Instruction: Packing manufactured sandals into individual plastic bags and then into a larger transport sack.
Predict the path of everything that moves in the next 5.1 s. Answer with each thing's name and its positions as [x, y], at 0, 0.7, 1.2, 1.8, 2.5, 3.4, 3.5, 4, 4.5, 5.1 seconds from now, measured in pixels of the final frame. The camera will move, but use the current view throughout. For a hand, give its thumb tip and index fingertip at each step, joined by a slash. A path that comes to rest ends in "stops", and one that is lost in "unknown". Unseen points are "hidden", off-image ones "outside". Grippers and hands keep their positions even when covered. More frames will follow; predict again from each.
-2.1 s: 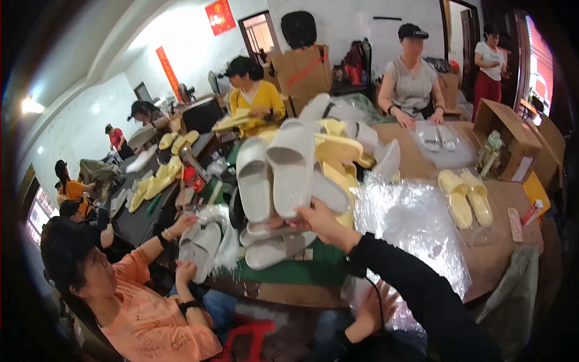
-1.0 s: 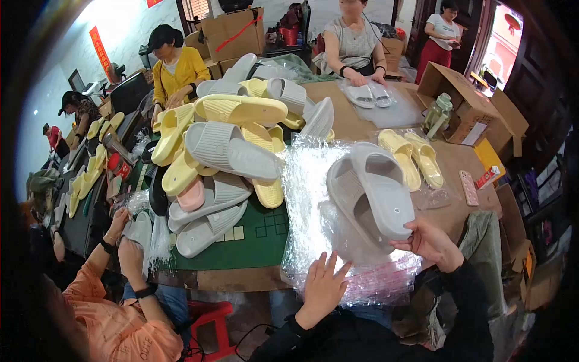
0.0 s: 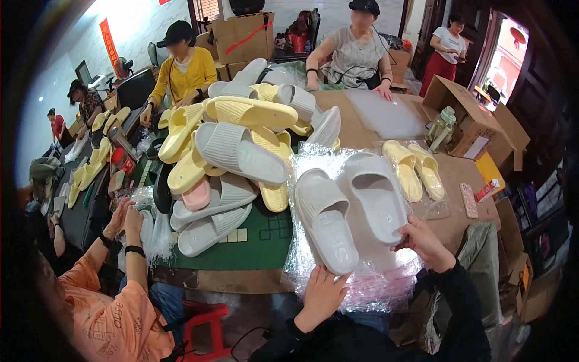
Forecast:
pair of gray sandals: [351, 210] [343, 217] [351, 227] [373, 290] [368, 300] [372, 318] [370, 318] [376, 268] [376, 237] [356, 213]
clear plastic bag: [348, 222] [348, 222] [348, 222] [348, 222] [348, 222] [348, 222] [360, 214] [355, 210] [362, 217] [357, 222]
left hand: [347, 288]/[350, 271] [355, 293]/[355, 272] [331, 277]/[331, 261] [333, 268]/[332, 250] [335, 286]/[334, 259] [315, 255]/[321, 240] [312, 254]/[318, 241] [320, 252]/[327, 233] [362, 273]/[377, 256] [357, 283]/[348, 257]
right hand: [401, 228]/[394, 222] [347, 229]/[339, 213] [376, 237]/[364, 217] [418, 303]/[395, 297] [409, 315]/[386, 308] [406, 326]/[385, 323] [400, 327]/[381, 323] [389, 293]/[394, 283] [376, 266]/[384, 256] [349, 230]/[356, 216]

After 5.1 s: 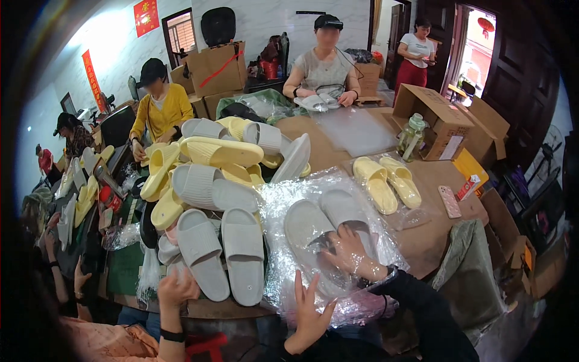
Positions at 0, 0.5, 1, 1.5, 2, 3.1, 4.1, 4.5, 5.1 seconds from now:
pair of gray sandals: [329, 233] [324, 237] [316, 237] [319, 233] [315, 227] [336, 248] [383, 173] stops
clear plastic bag: [329, 243] [327, 245] [327, 246] [327, 244] [323, 240] [335, 248] [385, 178] stops
left hand: [337, 301]/[323, 277] [329, 295]/[296, 272] [321, 292]/[286, 276] [315, 290]/[306, 280] [317, 292]/[314, 285] [345, 308]/[346, 293] [248, 283]/[223, 268] [231, 271]/[207, 261] [224, 270]/[215, 250]
right hand: [324, 251]/[330, 237] [339, 275]/[330, 252] [361, 275]/[353, 254] [339, 305]/[335, 299] [329, 299]/[325, 284] [373, 273]/[358, 255] [411, 211]/[406, 197] [382, 245]/[375, 227] [341, 298]/[329, 287]

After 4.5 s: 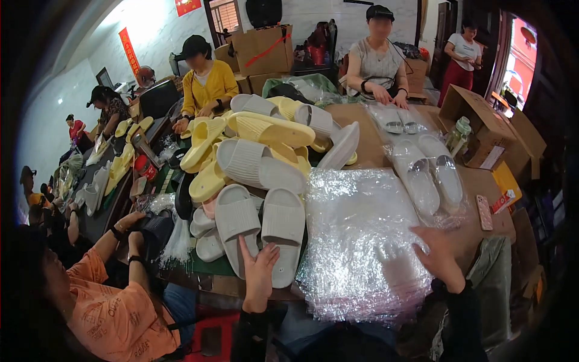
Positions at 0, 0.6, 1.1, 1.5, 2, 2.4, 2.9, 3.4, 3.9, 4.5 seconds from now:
pair of gray sandals: [261, 233] [262, 231] [339, 253] [373, 235] [383, 240] [377, 236] [376, 236] [376, 236] [378, 262] [371, 317]
left hand: [266, 251]/[242, 238] [261, 249]/[254, 228] [342, 290]/[336, 247] [367, 242]/[366, 229] [346, 276]/[341, 256] [305, 265]/[308, 242] [345, 310]/[356, 295] [351, 315]/[357, 294] [353, 316]/[357, 289] [323, 280]/[345, 276]
right hand: [421, 245]/[418, 226] [370, 293]/[361, 281] [370, 298]/[364, 287] [379, 299]/[374, 284] [413, 266]/[405, 252] [413, 248]/[419, 228] [386, 266]/[381, 248] [367, 247]/[373, 232] [404, 291]/[393, 265] [419, 324]/[389, 313]

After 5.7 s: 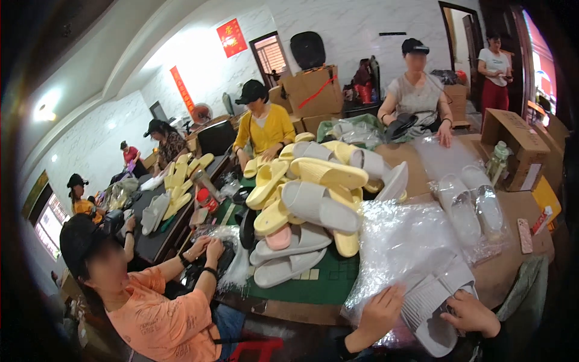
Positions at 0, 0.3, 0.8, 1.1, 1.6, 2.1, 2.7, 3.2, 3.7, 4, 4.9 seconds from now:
pair of gray sandals: [439, 299] [429, 285] [423, 257] [412, 267] [418, 299] [420, 335] [424, 340] [438, 303] [429, 273] [419, 280] [409, 271]
clear plastic bag: [407, 258] [409, 267] [434, 265] [427, 265] [425, 250] [427, 245] [426, 259] [424, 255] [429, 261] [424, 269] [413, 268]
left hand: [400, 301]/[403, 286] [408, 312]/[419, 293] [409, 328]/[429, 316] [389, 306]/[397, 294] [368, 257]/[367, 252] [384, 267]/[384, 264] [387, 306]/[398, 291] [391, 303]/[405, 288] [402, 324]/[417, 309] [394, 316]/[378, 293] [388, 319]/[390, 307]
right hand: [440, 322]/[450, 313] [430, 313]/[436, 302] [416, 296]/[416, 279] [413, 297]/[413, 282] [433, 312]/[435, 307] [453, 347]/[437, 338] [448, 346]/[433, 342] [443, 319]/[441, 312] [427, 294]/[433, 281] [417, 293]/[424, 282] [427, 306]/[433, 277]

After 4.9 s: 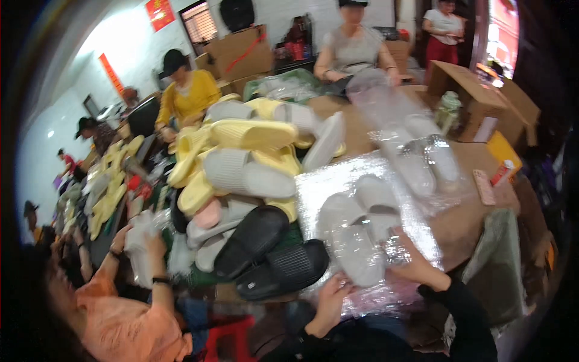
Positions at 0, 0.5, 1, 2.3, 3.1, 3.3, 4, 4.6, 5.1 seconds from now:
pair of gray sandals: [419, 156] [419, 156] [419, 156] [419, 156] [419, 156] [419, 156] [419, 156] [421, 173] [421, 182]
pair of gray sandals: [364, 231] [364, 217] [365, 211] [411, 147] [417, 146] [421, 145] [424, 144] [422, 149] [421, 139]
pair of black sandals: [268, 255] [268, 255] [268, 255] [268, 255] [279, 244] [304, 242] [344, 229] stops
clear plastic bag: [421, 162] [421, 162] [421, 162] [421, 162] [421, 162] [421, 162] [421, 162] [423, 179] [425, 187]
clear plastic bag: [366, 231] [370, 230] [370, 223] [413, 154] [419, 151] [423, 151] [426, 149] [423, 152] [421, 143]
left hand: [350, 285]/[349, 271] [354, 290]/[350, 273] [355, 291]/[350, 271] [364, 292]/[359, 270] [269, 259]/[262, 254] [281, 257]/[272, 256] [371, 302]/[377, 276] [395, 332]/[405, 315] [397, 330]/[405, 318]
right hand: [390, 268]/[391, 236] [375, 276]/[376, 254] [376, 276]/[372, 265] [460, 184]/[452, 162] [446, 183]/[435, 164] [447, 184]/[437, 166] [438, 185]/[439, 158] [441, 181]/[447, 178] [457, 183]/[450, 183]

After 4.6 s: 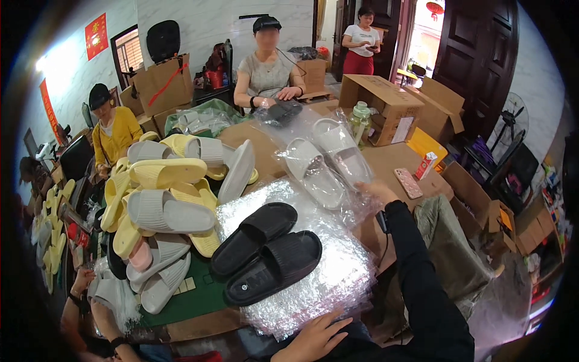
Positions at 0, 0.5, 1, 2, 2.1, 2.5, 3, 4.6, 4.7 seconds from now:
pair of gray sandals: [320, 191] [320, 200] [319, 197] [457, 283] [461, 294] [475, 296] [453, 303] hidden hidden
pair of gray sandals: [328, 163] [326, 154] [333, 150] [467, 235] [471, 250] [494, 248] [456, 271] hidden hidden
bagged pair of yellow sandals: hidden hidden hidden [483, 190] [484, 212] [507, 203] [473, 232] hidden hidden
clear plastic bag: [324, 196] [325, 204] [321, 201] [458, 284] [461, 296] [475, 298] [454, 305] hidden hidden
clear plastic bag: [330, 166] [327, 157] [335, 152] [468, 237] [472, 252] [495, 250] [457, 273] hidden hidden
green woven sack: [450, 249] [450, 249] [450, 249] [450, 249] [439, 322] [437, 270] [429, 259] [449, 275] [449, 276]
left hand: [346, 337]/[349, 320] [349, 334]/[353, 322] [358, 334]/[363, 320] [399, 317]/[417, 313] [398, 323]/[413, 322] [411, 309]/[423, 300] [382, 307]/[384, 306] [402, 295]/[406, 291] [397, 298]/[401, 294]
right hand: [353, 189]/[361, 184] [371, 187]/[364, 188] [370, 167]/[368, 161] [511, 245]/[512, 235] [511, 258]/[512, 248] [537, 263]/[540, 249] [497, 278]/[500, 261] [434, 316]/[438, 314] [432, 318]/[436, 316]

